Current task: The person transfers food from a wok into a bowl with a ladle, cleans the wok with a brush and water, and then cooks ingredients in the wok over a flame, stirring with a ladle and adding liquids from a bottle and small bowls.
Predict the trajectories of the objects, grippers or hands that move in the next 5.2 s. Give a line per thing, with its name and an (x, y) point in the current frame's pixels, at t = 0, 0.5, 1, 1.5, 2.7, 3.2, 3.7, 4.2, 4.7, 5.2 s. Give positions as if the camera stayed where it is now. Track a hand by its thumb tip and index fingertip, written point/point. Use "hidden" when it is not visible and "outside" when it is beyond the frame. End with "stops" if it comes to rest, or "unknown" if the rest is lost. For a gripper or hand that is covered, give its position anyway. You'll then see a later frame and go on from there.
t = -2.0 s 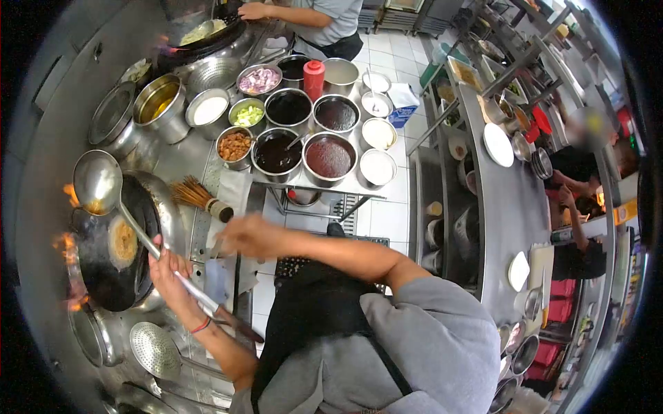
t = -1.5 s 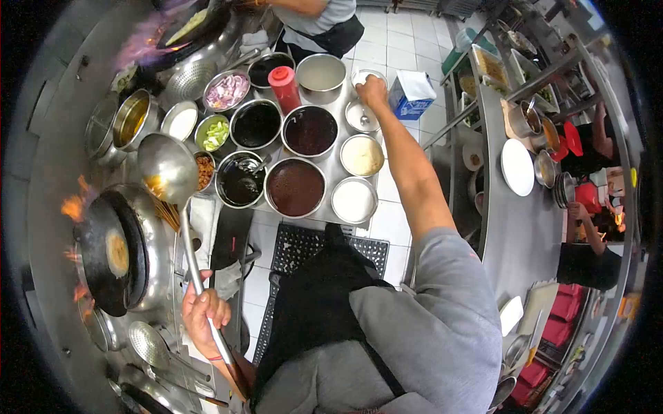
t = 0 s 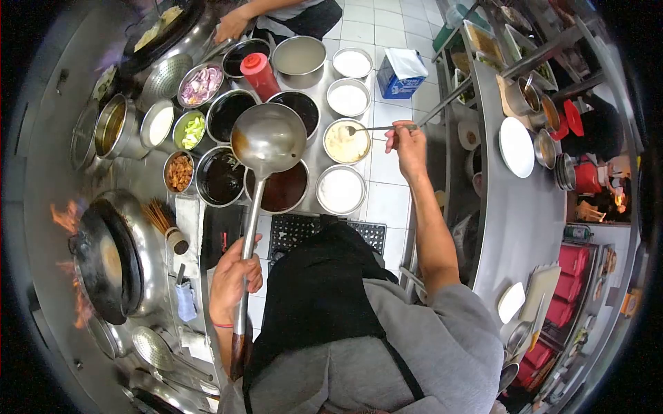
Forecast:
long steel ladle with wooden handle: (253, 215) (281, 199) (284, 183) (285, 175) (185, 230) (121, 271) (114, 276) (117, 283) (113, 278) (110, 260)
small metal spoon: (379, 128) (364, 95) (379, 82) (364, 59) (326, 170) hidden hidden hidden hidden hidden
black wok: (102, 262) (102, 262) (102, 262) (102, 262) (102, 262) (102, 262) (102, 262) (107, 269) (106, 271) (107, 276)
left hand: (253, 259)/(260, 237) (280, 234)/(287, 215) (285, 211)/(292, 195) (290, 201)/(297, 187) (191, 240)/(196, 215) (120, 272)/(124, 264) (133, 322)/(125, 315) (127, 310)/(118, 305) stops
right hand: (398, 128)/(393, 125) (372, 94)/(369, 91) (403, 85)/(398, 81) (373, 58)/(369, 57) (344, 170)/(344, 152) (145, 286)/(143, 275) (127, 282)/(128, 278) (131, 292)/(129, 284) (124, 285)/(120, 268) (126, 268)/(120, 257)

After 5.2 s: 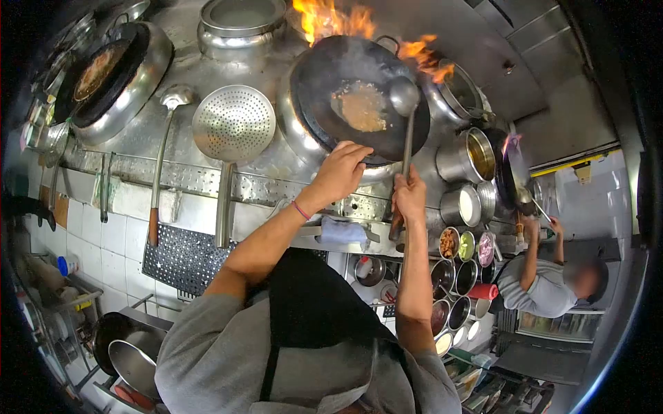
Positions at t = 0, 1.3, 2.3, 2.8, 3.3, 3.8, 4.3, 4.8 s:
long steel ladle with wooden handle: (408, 148) (405, 156) (394, 187) (441, 333) (428, 356) (452, 344) (457, 318) (465, 319)
red squeeze bottle: (483, 292) (483, 292) (483, 292) (483, 292) (481, 292) (562, 291) (443, 249) (374, 216)
left hand: (364, 165)/(370, 149) (362, 165)/(369, 151) (362, 164)/(371, 154) (474, 248)/(470, 245) (483, 297)/(488, 285) (566, 298)/(572, 281) (447, 260)/(455, 232) (386, 220)/(381, 186)
right hand: (399, 174)/(404, 162) (398, 194)/(409, 174) (378, 231)/(381, 219) (403, 361)/(410, 350) (393, 376)/(400, 370) (422, 366)/(426, 358) (434, 335)/(440, 327) (443, 336)/(444, 330)

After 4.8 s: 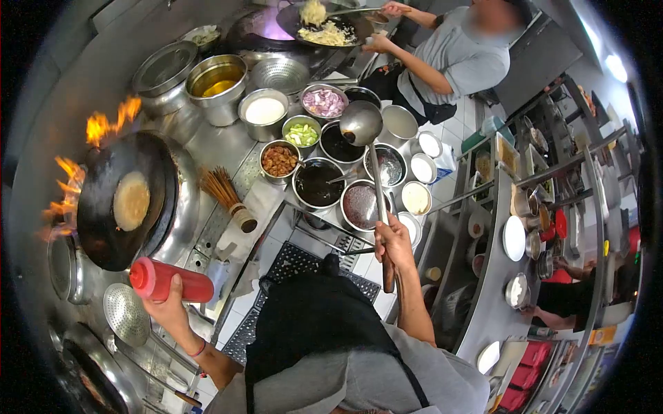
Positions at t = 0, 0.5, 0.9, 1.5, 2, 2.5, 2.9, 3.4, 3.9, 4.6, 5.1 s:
long steel ladle with wooden handle: (377, 181) (335, 162) (173, 191) (156, 209) (152, 234) (165, 230) (273, 155) (371, 144) (375, 141) (267, 149) (144, 211)
red squeeze bottle: (171, 282) (146, 313) (146, 355) (151, 359) (99, 262) (93, 264) (113, 318) (132, 326) (138, 328) (137, 346) (147, 372)
left hand: (173, 277)/(147, 268) (155, 307)/(134, 303) (152, 348)/(132, 346) (153, 349)/(136, 350) (109, 254)/(98, 238) (95, 249)/(80, 238) (98, 304)/(84, 301) (120, 313)/(99, 310) (124, 313)/(104, 311) (133, 336)/(118, 336) (143, 362)/(133, 366)
right hand: (377, 223)/(374, 215) (356, 220)/(352, 213) (193, 217)/(193, 208) (169, 233)/(165, 220) (168, 259)/(161, 247) (195, 255)/(185, 234) (274, 212)/(275, 190) (361, 161)/(358, 160) (368, 159)/(365, 163) (290, 187)/(289, 186) (157, 231)/(155, 224)

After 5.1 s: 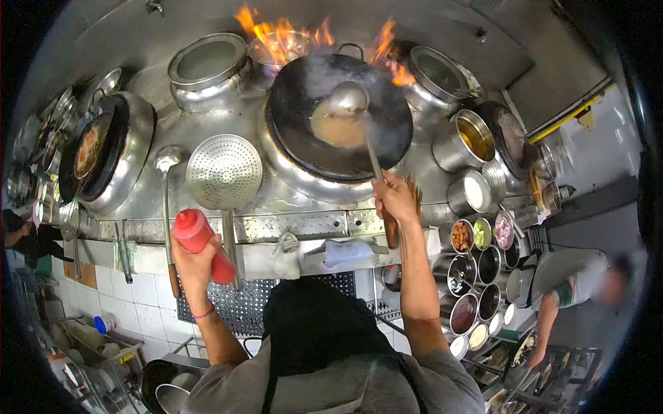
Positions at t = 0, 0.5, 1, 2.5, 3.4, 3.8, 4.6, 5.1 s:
long steel ladle with wooden handle: (373, 155) (365, 157) (382, 154) (389, 177) (389, 177) (389, 177) (391, 154) (387, 158)
red squeeze bottle: (203, 245) (214, 248) (270, 264) (514, 274) stops
left hand: (218, 237)/(193, 222) (232, 245)/(204, 226) (298, 269)/(265, 241) (420, 281)/(424, 272) (403, 283)/(404, 273) (401, 281)/(402, 270) (352, 233)/(352, 219) (357, 179)/(345, 180)
right hand: (373, 182)/(370, 174) (375, 193)/(372, 181) (393, 183)/(394, 162) (508, 266)/(524, 276) (450, 232)/(451, 228) (458, 230)/(458, 226) (392, 185)/(392, 175) (389, 185)/(382, 177)

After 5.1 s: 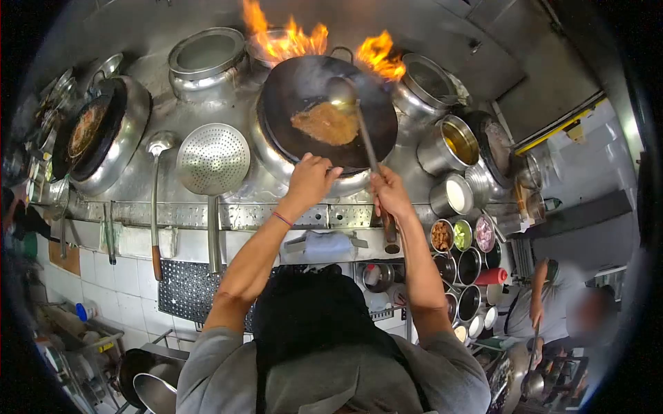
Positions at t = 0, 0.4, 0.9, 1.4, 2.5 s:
long steel ladle with wooden handle: (370, 152) (365, 154) (360, 162) (364, 165) (374, 174)
left hand: (340, 171)/(328, 171) (350, 175)/(337, 179) (354, 174)/(343, 178) (355, 175)/(343, 180) (351, 172)/(339, 176)
right hand: (370, 178)/(364, 171) (370, 184)/(365, 187) (387, 180)/(372, 174) (383, 185)/(378, 190) (377, 221)/(381, 205)

